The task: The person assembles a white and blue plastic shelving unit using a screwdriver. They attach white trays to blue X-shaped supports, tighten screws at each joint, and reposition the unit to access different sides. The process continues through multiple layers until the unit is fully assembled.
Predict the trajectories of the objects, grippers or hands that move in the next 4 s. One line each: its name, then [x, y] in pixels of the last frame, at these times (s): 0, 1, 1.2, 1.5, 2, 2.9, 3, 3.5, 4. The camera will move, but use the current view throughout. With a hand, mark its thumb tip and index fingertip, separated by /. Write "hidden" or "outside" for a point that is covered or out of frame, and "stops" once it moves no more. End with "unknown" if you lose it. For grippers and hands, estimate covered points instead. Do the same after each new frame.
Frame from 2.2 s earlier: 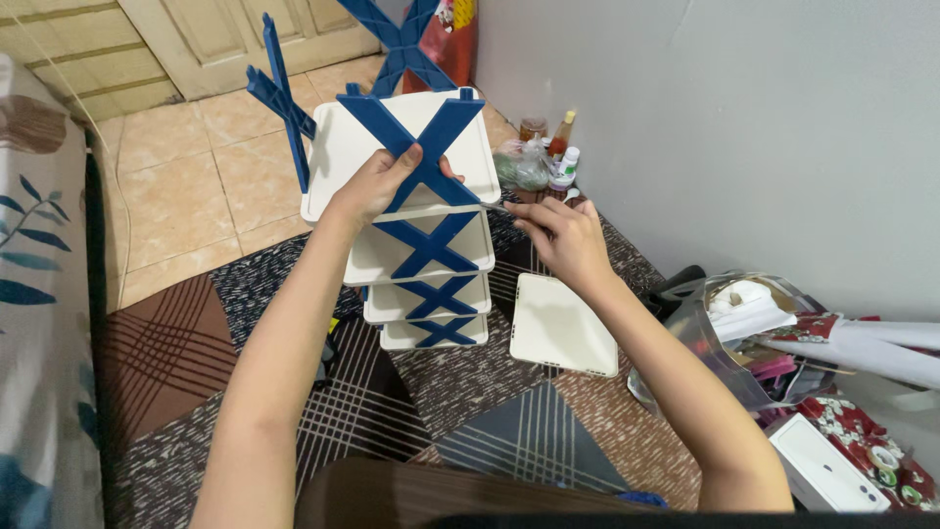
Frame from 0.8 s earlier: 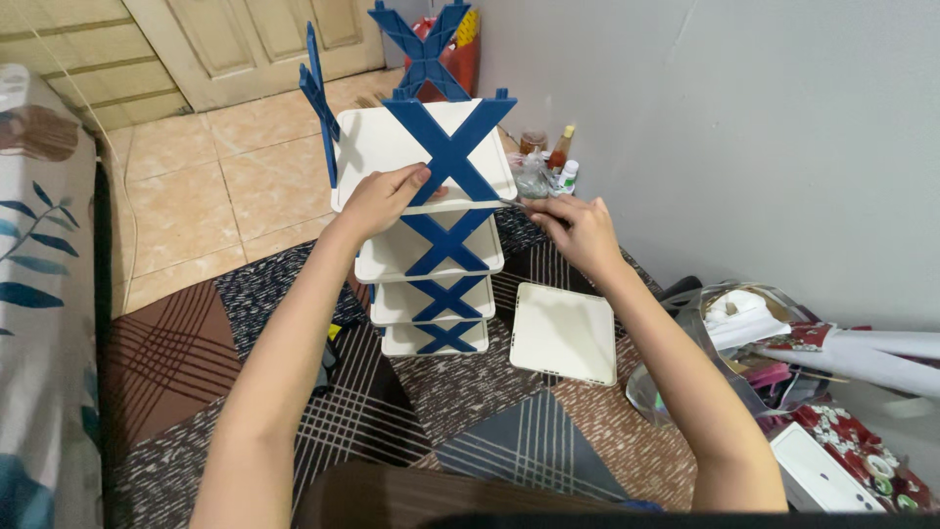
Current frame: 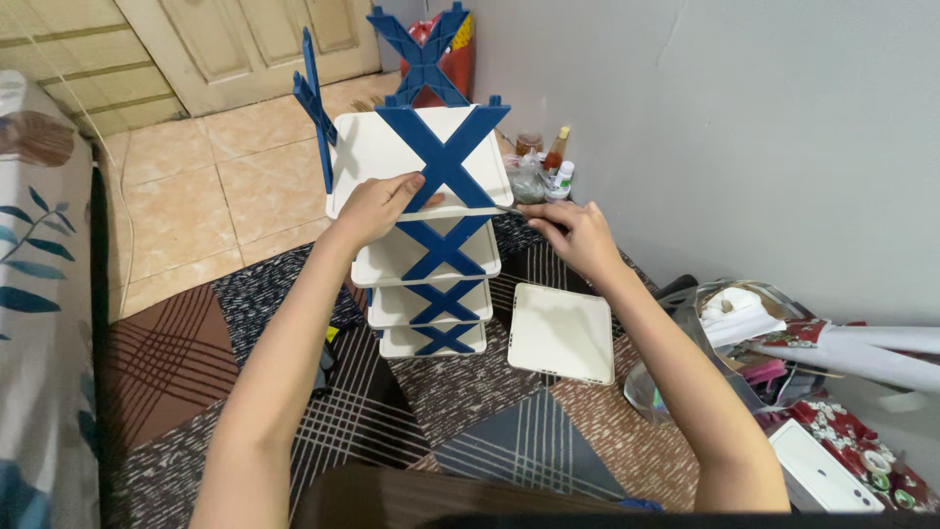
white and blue plastic shelving unit: [427, 210] [418, 226] stops
black-handled screwdriver: [526, 212] [516, 229] [520, 229] [524, 220] [527, 227] [525, 222] [524, 224] [532, 208] [526, 218]
left hand: [423, 177]/[434, 184] [409, 192]/[419, 197] stops
right hand: [530, 223]/[524, 213] [527, 243]/[516, 231] [527, 239]/[516, 227] [540, 222]/[521, 217] [543, 235]/[521, 227] [532, 234]/[517, 223] [532, 234]/[518, 224] [543, 220]/[531, 207] [534, 228]/[526, 219]

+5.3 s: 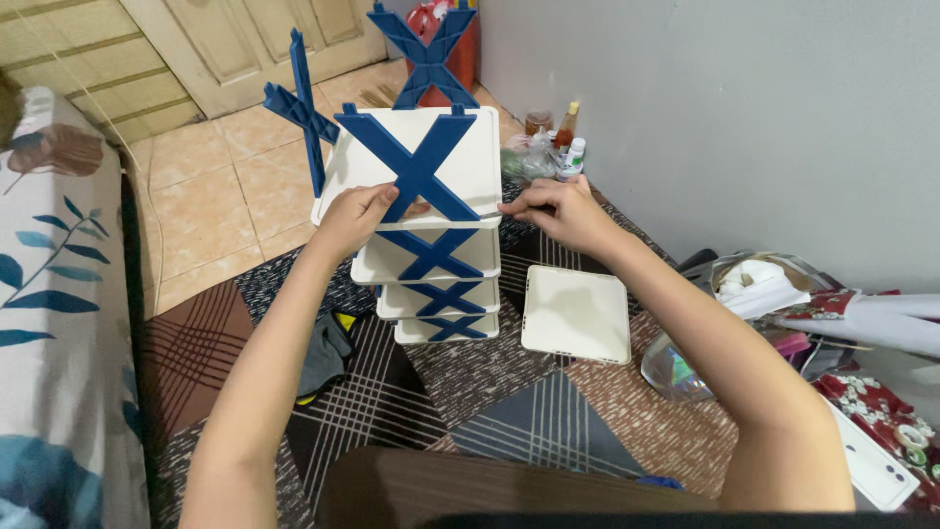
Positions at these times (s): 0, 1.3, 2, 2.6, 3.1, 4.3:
white and blue plastic shelving unit: [423, 216] [416, 215] [413, 209] [408, 208] [408, 207] [406, 224]
black-handled screwdriver: [513, 212] [507, 219] [503, 214] [499, 211] [492, 215] [486, 230]
right hand: [518, 219]/[506, 213] [508, 234]/[499, 217] [503, 230]/[492, 207] [503, 225]/[490, 204] [493, 227]/[487, 205] [496, 248]/[482, 225]

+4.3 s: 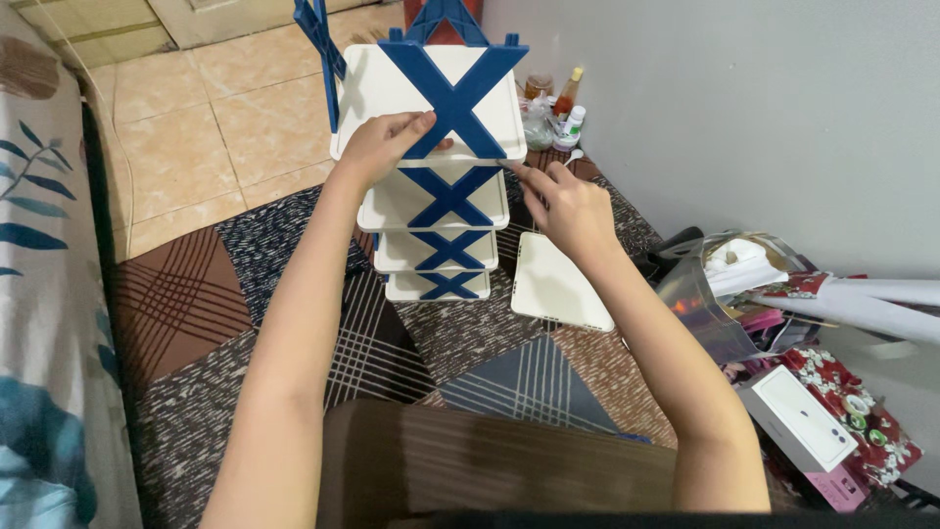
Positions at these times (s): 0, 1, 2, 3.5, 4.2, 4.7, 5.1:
white and blue plastic shelving unit: [433, 159] [435, 148] [434, 155] [439, 146] [468, 172] [464, 165] [458, 179]
black-handled screwdriver: [519, 169] [517, 161] [535, 160] [548, 99] [479, 210] [473, 137] [453, 114]
left hand: [435, 115]/[439, 127] [454, 138]/[436, 138] [440, 120]/[444, 142] [381, 155]/[329, 150] [353, 94]/[352, 91] [408, 169]/[379, 146] [368, 144]/[373, 121]
right hand: [526, 188]/[515, 163] [517, 182]/[512, 150] [541, 171]/[537, 163] [513, 101]/[529, 110] [470, 231]/[477, 234] [477, 148]/[484, 132] [449, 124]/[471, 121]

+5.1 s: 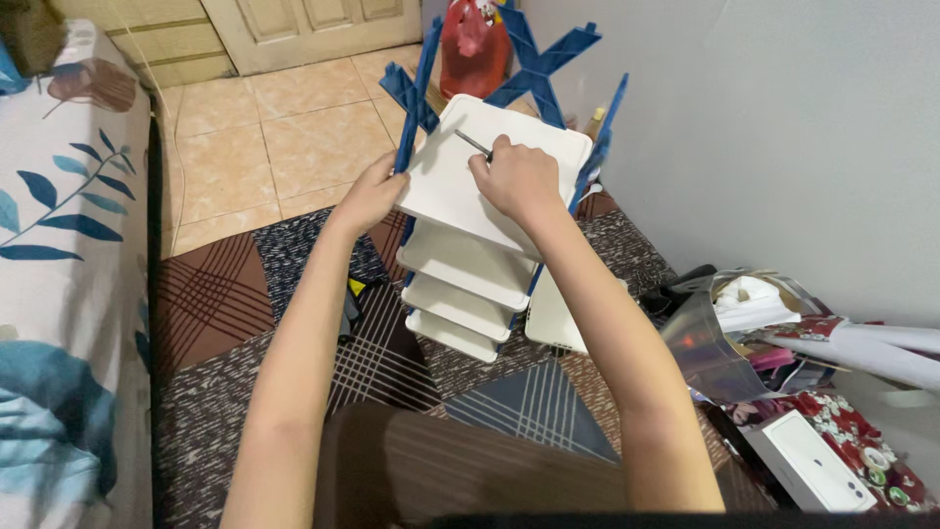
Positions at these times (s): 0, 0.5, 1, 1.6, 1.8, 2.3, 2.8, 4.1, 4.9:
black-handled screwdriver: [485, 151] [467, 127] [440, 152] [425, 167] [430, 167] [432, 163] [412, 166] [435, 171] [424, 176]
left hand: [405, 173]/[412, 153] [424, 134]/[413, 133] [352, 120]/[391, 128] [349, 129]/[397, 145] [364, 131]/[403, 152] [380, 130]/[405, 144] [373, 172]/[388, 157] [401, 180]/[407, 160] [392, 182]/[405, 166]
right hand: [480, 160]/[502, 158] [471, 136]/[478, 107] [440, 161]/[444, 152] [427, 178]/[416, 165] [421, 178]/[415, 166] [423, 173]/[420, 167] [412, 172]/[413, 158] [434, 183]/[455, 174] [422, 186]/[444, 175]

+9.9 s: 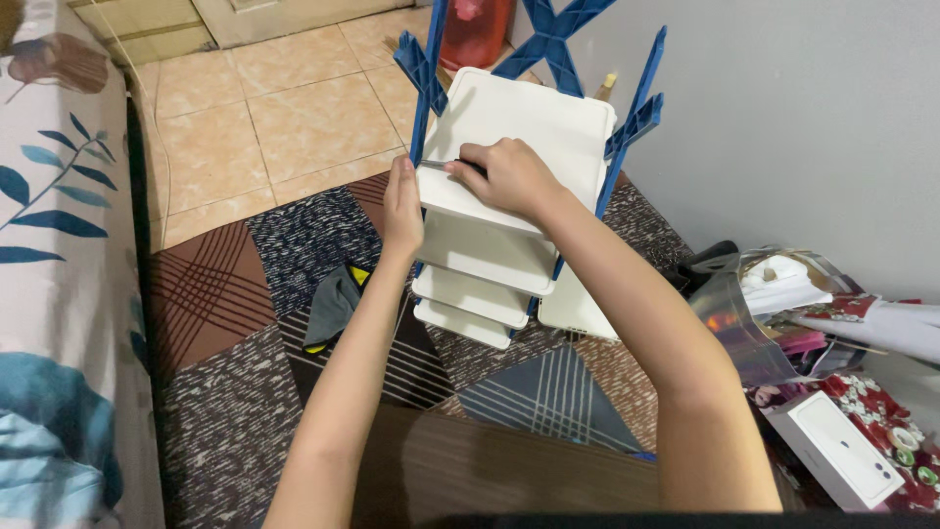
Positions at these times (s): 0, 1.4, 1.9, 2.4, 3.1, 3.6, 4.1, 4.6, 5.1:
black-handled screwdriver: [454, 165] [451, 173] [450, 162] [448, 154] [449, 152] [440, 154] [446, 147] stops
left hand: [404, 162]/[425, 159] [407, 162]/[429, 159] [406, 154]/[429, 154] [397, 147]/[422, 145] [401, 150]/[423, 149] [395, 148]/[417, 151] [397, 143]/[420, 144] stops
right hand: [448, 168]/[465, 170] [446, 186]/[466, 171] [442, 172]/[467, 169] [439, 165]/[464, 158] [441, 152]/[460, 160] [427, 164]/[455, 160] [440, 152]/[466, 154] [446, 158]/[468, 142] [440, 147]/[461, 144]

